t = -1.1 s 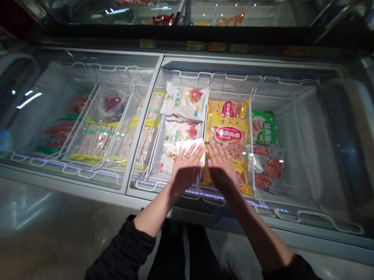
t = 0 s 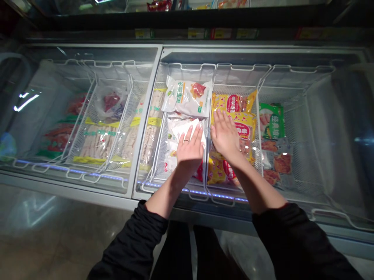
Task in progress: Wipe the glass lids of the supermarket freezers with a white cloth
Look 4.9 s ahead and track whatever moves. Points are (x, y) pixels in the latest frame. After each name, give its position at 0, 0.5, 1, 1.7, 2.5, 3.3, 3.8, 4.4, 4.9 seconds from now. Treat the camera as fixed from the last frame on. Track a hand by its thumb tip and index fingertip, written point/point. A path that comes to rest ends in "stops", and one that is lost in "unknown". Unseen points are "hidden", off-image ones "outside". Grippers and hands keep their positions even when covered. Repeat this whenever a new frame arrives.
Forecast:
white cloth: (188, 135) (183, 133) (187, 124) (194, 116) (185, 97) (191, 96) (191, 94) (199, 83) (200, 81)
left hand: (200, 143)/(202, 128) (195, 142)/(198, 125) (198, 130)/(197, 116) (203, 124)/(209, 112) (195, 105)/(195, 93) (201, 107)/(206, 93) (201, 102)/(202, 88) (209, 92)/(212, 81) (209, 92)/(213, 81)
right hand: (213, 126)/(214, 112) (213, 126)/(214, 111) (214, 126)/(213, 110) (215, 125)/(214, 111) (216, 124)/(214, 111) (217, 97)/(217, 85) stops

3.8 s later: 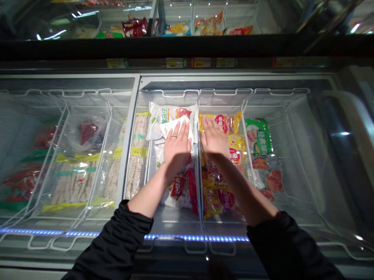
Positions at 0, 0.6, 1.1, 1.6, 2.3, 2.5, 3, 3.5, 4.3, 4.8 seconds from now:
white cloth: (176, 130) (184, 118) (184, 115) (182, 114) (174, 98) (165, 100) (168, 95) (180, 93) (193, 91) (194, 100)
left hand: (188, 138)/(188, 123) (195, 127)/(198, 114) (196, 127)/(199, 114) (192, 123)/(195, 110) (183, 104)/(184, 93) (179, 102)/(175, 91) (182, 96)/(177, 86) (192, 96)/(191, 85) (202, 98)/(207, 88) (205, 106)/(207, 95)
right hand: (204, 134)/(202, 118) (204, 133)/(202, 119) (206, 132)/(203, 119) (203, 118)/(202, 106) (202, 107)/(201, 98) (201, 108)/(200, 98) (201, 108)/(200, 98) (206, 108)/(208, 95) (217, 106)/(213, 95) (216, 113)/(215, 99)

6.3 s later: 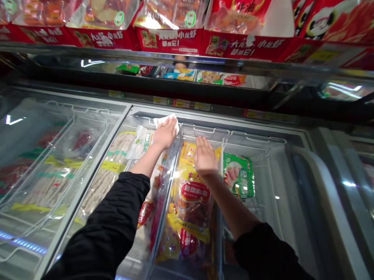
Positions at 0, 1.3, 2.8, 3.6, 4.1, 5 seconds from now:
white cloth: (167, 124) (163, 158) (142, 179) (160, 188) (173, 196) (152, 230)
left hand: (177, 129)/(178, 119) (172, 164)/(174, 149) (153, 187)/(155, 169) (118, 215)/(125, 194) (118, 217)/(126, 196) (100, 259)/(111, 233)
right hand: (197, 151)/(197, 138) (185, 165)/(188, 150) (168, 198)/(161, 179) (144, 191)/(152, 173) (160, 195)/(168, 178) (139, 242)/(139, 218)

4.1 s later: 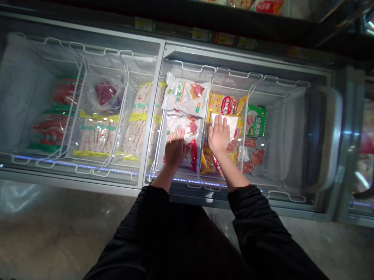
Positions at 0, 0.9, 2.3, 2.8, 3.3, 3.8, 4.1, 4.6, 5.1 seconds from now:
white cloth: (224, 127) (212, 148) (197, 174) (204, 175) (223, 176) (219, 183) (211, 183) (215, 184) (219, 181)
left hand: (184, 143)/(186, 130) (178, 166)/(180, 153) (176, 172)/(179, 160) (176, 173)/(179, 161) (181, 178)/(185, 167) (191, 181)/(193, 168) (188, 180)/(186, 167) (191, 180)/(191, 167) (195, 182)/(198, 169)
right hand: (212, 128)/(217, 115) (203, 156)/(199, 143) (191, 182)/(185, 171) (194, 182)/(189, 170) (211, 182)/(211, 168) (217, 192)/(202, 186) (212, 192)/(194, 189) (214, 193)/(198, 187) (209, 189)/(201, 179)

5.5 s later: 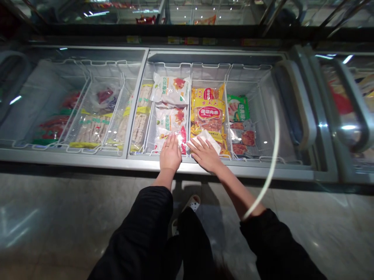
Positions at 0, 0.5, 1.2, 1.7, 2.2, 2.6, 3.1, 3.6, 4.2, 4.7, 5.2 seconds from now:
white cloth: (206, 144) (201, 142) (206, 128) (204, 132) (202, 131) (199, 134) (205, 131) (208, 131) (201, 126) (210, 118) (205, 114)
left hand: (177, 147)/(179, 136) (177, 148)/(178, 135) (177, 148)/(179, 136) (177, 148)/(179, 136) (178, 148)/(178, 136) (181, 140)/(181, 129) (179, 129)/(180, 117) stops
right hand: (192, 154)/(187, 144) (188, 151)/(183, 140) (193, 134)/(190, 124) (191, 140)/(187, 129) (191, 139)/(187, 129) (186, 142)/(184, 131) (191, 136)/(189, 126) (194, 134)/(195, 123) (187, 131)/(186, 120) (197, 117)/(198, 107) (193, 115)/(194, 106)

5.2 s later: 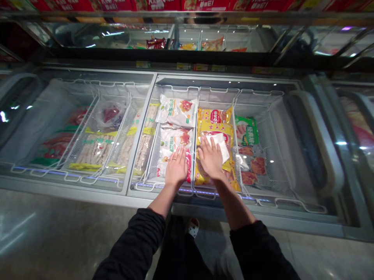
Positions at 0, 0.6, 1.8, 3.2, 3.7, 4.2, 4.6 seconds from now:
white cloth: (215, 148) (213, 146) (213, 115) (217, 116) (210, 95) (219, 109) (207, 110)
left hand: (185, 162)/(186, 149) (184, 161)/(187, 149) (191, 123)/(192, 113) stops
right hand: (201, 148)/(203, 137) (199, 146)/(201, 135) (201, 120)/(199, 112) (205, 119)/(204, 111) (199, 97)/(198, 91) (207, 113)/(204, 106) (195, 117)/(192, 109)

